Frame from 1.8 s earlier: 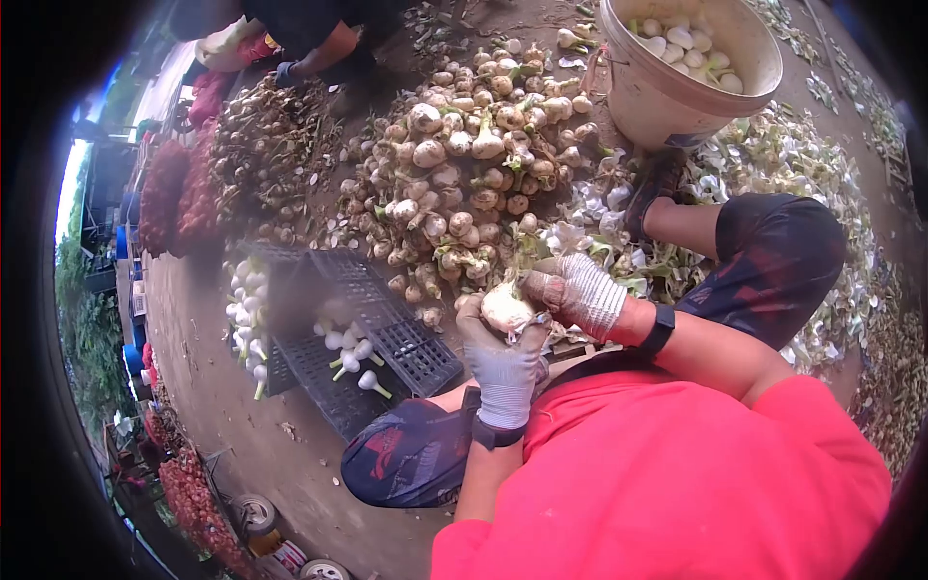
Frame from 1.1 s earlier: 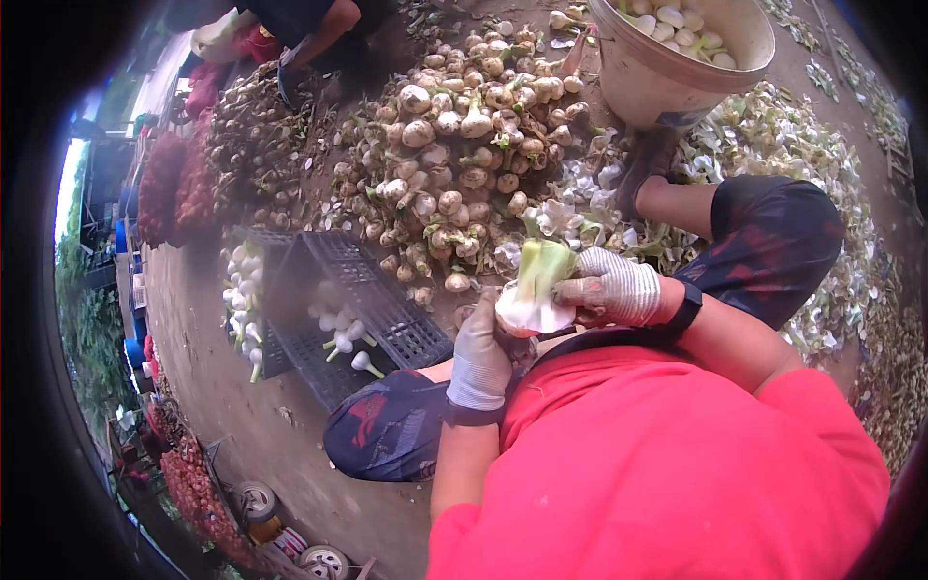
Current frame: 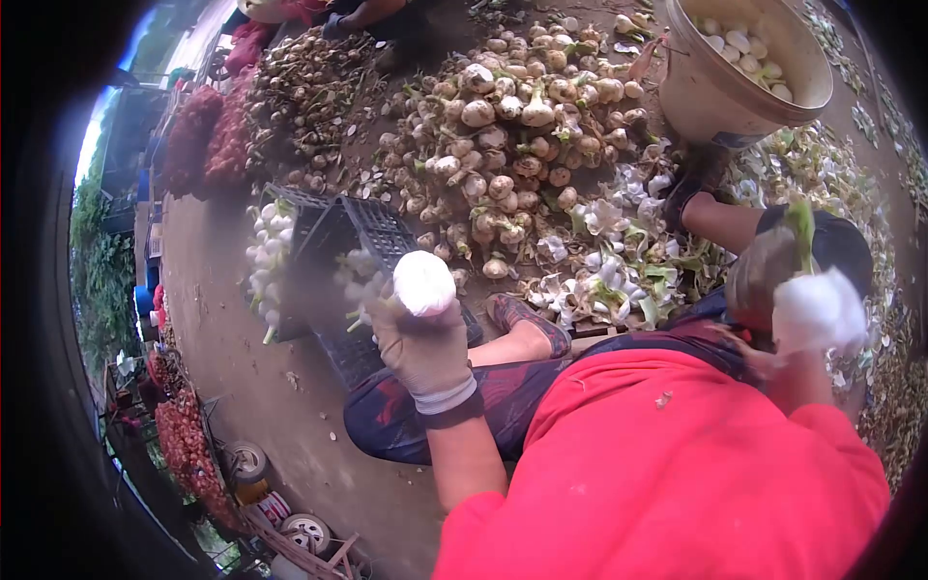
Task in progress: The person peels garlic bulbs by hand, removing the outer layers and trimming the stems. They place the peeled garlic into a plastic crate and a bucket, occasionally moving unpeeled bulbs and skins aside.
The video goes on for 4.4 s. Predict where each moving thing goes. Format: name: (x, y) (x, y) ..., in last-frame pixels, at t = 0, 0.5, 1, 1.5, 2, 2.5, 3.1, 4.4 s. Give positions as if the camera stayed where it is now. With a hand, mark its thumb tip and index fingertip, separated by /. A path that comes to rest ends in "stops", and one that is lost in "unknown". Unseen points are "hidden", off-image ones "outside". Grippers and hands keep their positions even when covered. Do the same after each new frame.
garlic bulb: (423, 283) (409, 337) stops
garlic bulb: hidden hidden (492, 226) (578, 304) (580, 316) (567, 309) (418, 269) hidden
left hand: (363, 307)/(383, 280) (430, 241)/(391, 232) (490, 232)/(485, 236) (597, 322)/(564, 263) (590, 332)/(562, 261) (572, 297)/(572, 295) (377, 288)/(393, 266) (493, 237)/(462, 223)
right hand: (709, 281)/(694, 280) (637, 271)/(626, 246) (571, 254)/(565, 221) (593, 262)/(597, 288) (615, 287)/(608, 307) (609, 301)/(605, 295) (780, 381)/(739, 368) (637, 270)/(625, 254)

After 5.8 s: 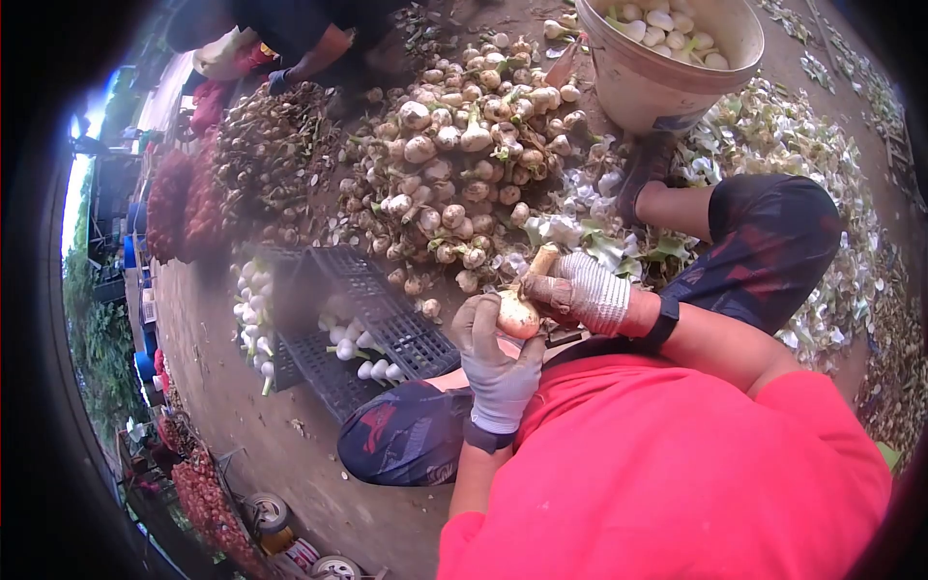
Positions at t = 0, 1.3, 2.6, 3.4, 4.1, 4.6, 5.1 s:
garlic bulb: (518, 315) (510, 295) (544, 368) hidden hidden hidden hidden
garlic bulb: hidden hidden hidden (475, 283) (531, 311) (530, 302) (506, 342)
left hand: (530, 332)/(490, 295) (501, 308)/(495, 292) (515, 395)/(514, 378) (488, 285)/(466, 270) (548, 326)/(518, 284) (524, 315)/(520, 280) (465, 317)/(486, 310)
right hand: (526, 287)/(537, 304) (559, 303)/(557, 276) (559, 298)/(564, 294) (540, 272)/(537, 266) (543, 294)/(544, 308) (557, 320)/(554, 335) (599, 266)/(593, 263)

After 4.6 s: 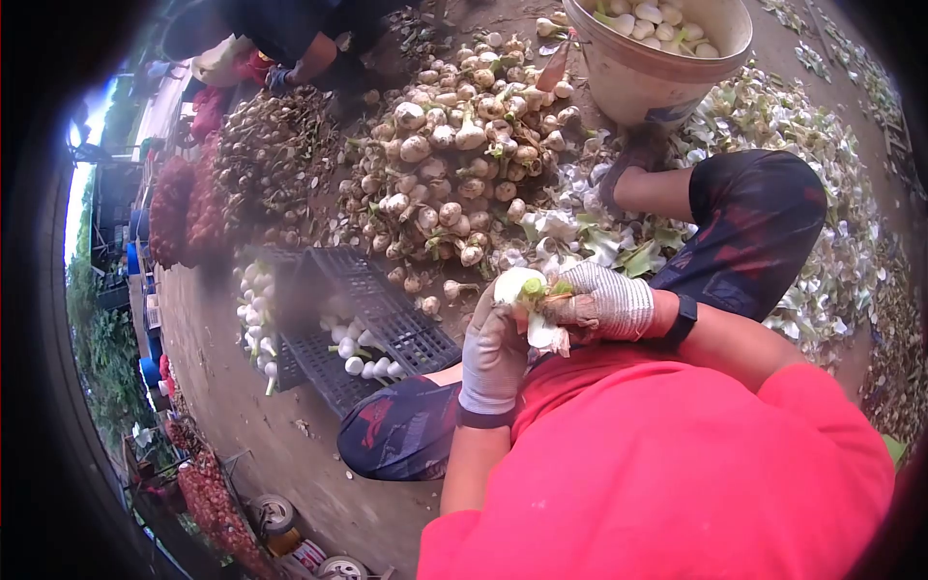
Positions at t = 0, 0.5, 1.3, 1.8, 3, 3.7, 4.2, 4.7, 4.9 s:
garlic bulb: (519, 291) (497, 333) (528, 322) (410, 297) hidden hidden hidden hidden hidden
garlic bulb: hidden hidden hidden hidden (498, 256) (506, 331) (548, 335) (556, 347) (517, 343)
left hand: (513, 304)/(510, 271) (457, 309)/(477, 301) (533, 329)/(526, 310) (381, 331)/(382, 299) (506, 273)/(482, 235) (482, 315)/(495, 297) (548, 321)/(550, 310) (544, 343)/(543, 322) (479, 354)/(475, 324)
right hand: (546, 309)/(543, 324) (586, 254)/(581, 251) (548, 306)/(552, 299) (676, 305)/(658, 318) (495, 229)/(516, 251) (533, 307)/(518, 316) (560, 331)/(557, 342) (570, 306)/(570, 293) (571, 324)/(570, 316)

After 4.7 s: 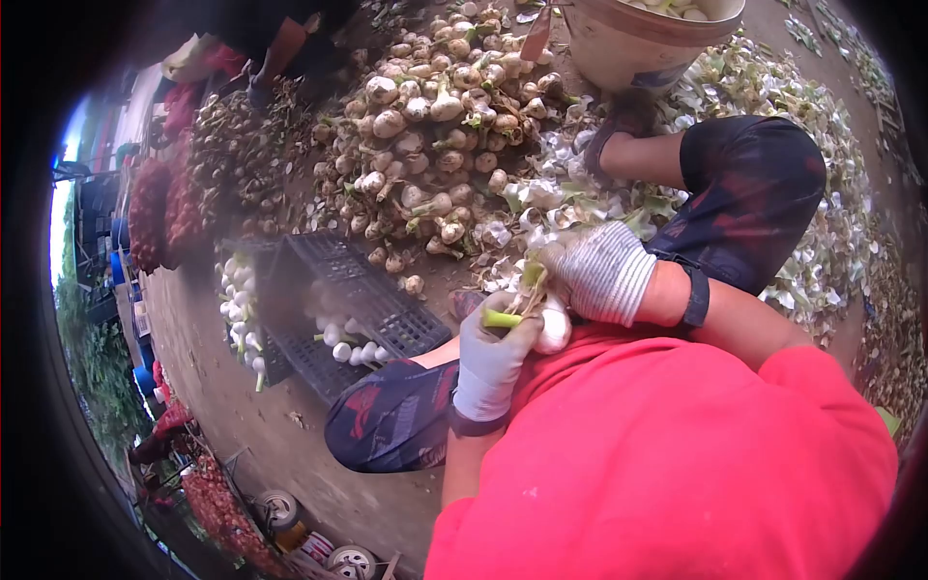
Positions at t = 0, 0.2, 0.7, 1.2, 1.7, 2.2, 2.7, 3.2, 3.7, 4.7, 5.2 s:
garlic bulb: (548, 326) (506, 325) (468, 270) (503, 268) (572, 180) hidden hidden hidden hidden hidden hidden
garlic bulb: hidden hidden hidden hidden hidden hidden (430, 204) (512, 256) (520, 287) (498, 270) (519, 299)
left hand: (535, 323)/(533, 300) (465, 341)/(459, 307) (428, 285)/(443, 268) (467, 282)/(467, 265) (568, 246)/(566, 225) (320, 250)/(316, 253) (440, 204)/(419, 195) (531, 273)/(493, 239) (523, 297)/(499, 269) (467, 250)/(481, 261) (488, 294)/(492, 287)
right hand: (560, 281)/(560, 267) (563, 301)/(561, 291) (540, 276)/(512, 228) (579, 253)/(530, 209) (583, 198)/(547, 157) (530, 201)/(512, 172) (507, 198)/(504, 192) (514, 221)/(502, 205) (543, 267)/(539, 277) (566, 284)/(551, 251) (525, 271)/(523, 282)

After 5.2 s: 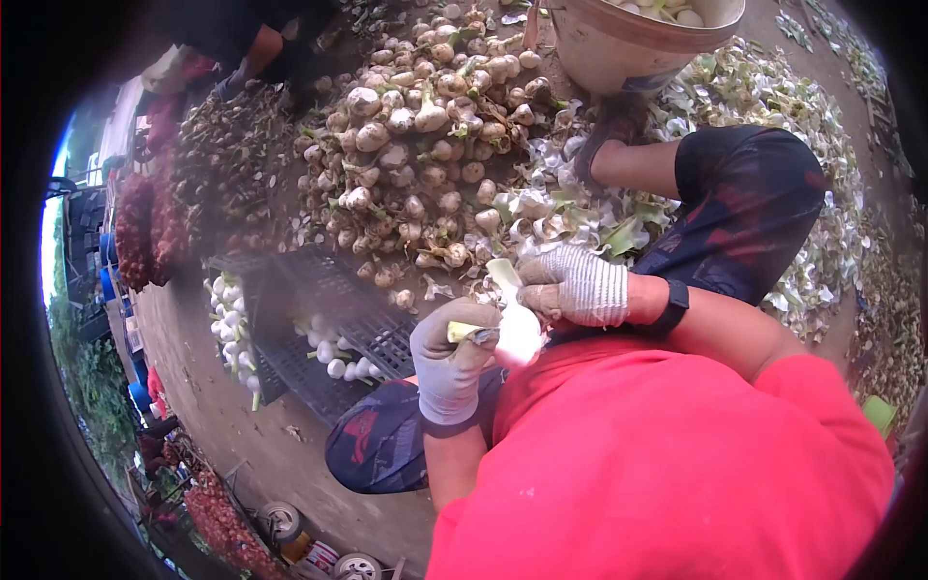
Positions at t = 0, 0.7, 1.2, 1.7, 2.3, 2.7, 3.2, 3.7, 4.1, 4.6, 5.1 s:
garlic bulb: (516, 333) (388, 52) (446, 143) hidden hidden hidden hidden hidden hidden hidden hidden
garlic bulb: hidden hidden hidden hidden (467, 255) (495, 299) (501, 280) (487, 336) (414, 192) hidden hidden
garlic bulb: hidden hidden hidden hidden hidden hidden hidden hidden hidden (482, 192) (469, 243)
left hand: (486, 337)/(489, 325) (284, 86)/(345, 55) (393, 153)/(424, 144) (365, 90)/(368, 79) (487, 263)/(452, 233) (507, 310)/(477, 272) (476, 287)/(458, 269) (435, 314)/(451, 307) (328, 215)/(368, 173) (429, 240)/(445, 236) (483, 248)/(460, 217)
right hand: (521, 301)/(519, 311) (521, 227)/(488, 197) (491, 133)/(484, 123) (494, 231)/(478, 228) (482, 242)/(476, 233) (506, 285)/(513, 302) (530, 290)/(531, 303) (542, 275)/(546, 267) (596, 223)/(582, 196) (475, 188)/(485, 180) (503, 209)/(498, 196)

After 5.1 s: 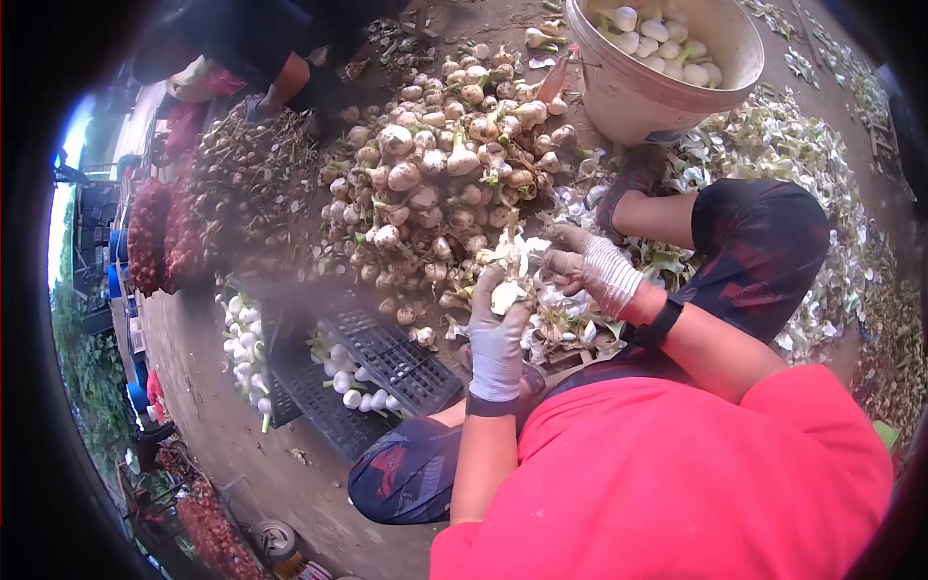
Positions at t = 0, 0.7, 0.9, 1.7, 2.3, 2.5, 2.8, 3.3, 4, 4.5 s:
garlic bulb: (508, 294) (544, 367) (535, 348) (483, 286) hidden hidden hidden hidden hidden hidden
garlic bulb: hidden hidden hidden hidden (465, 249) (465, 261) (489, 303) (539, 350) (552, 360) (509, 372)
left hand: (521, 300)/(499, 269) (531, 358)/(535, 329) (502, 358)/(499, 345) (419, 289)/(439, 267) (503, 315)/(511, 308) (462, 291)/(464, 286) (508, 305)/(482, 284) (560, 356)/(527, 327) (553, 339)/(545, 330) (459, 372)/(475, 344)
right hand: (543, 265)/(535, 251) (576, 358)/(561, 365) (566, 367)/(551, 374) (618, 309)/(600, 284) (476, 249)/(465, 248) (482, 277)/(460, 263) (511, 284)/(502, 272) (551, 332)/(553, 349) (581, 365)/(568, 361) (621, 415)/(609, 424)

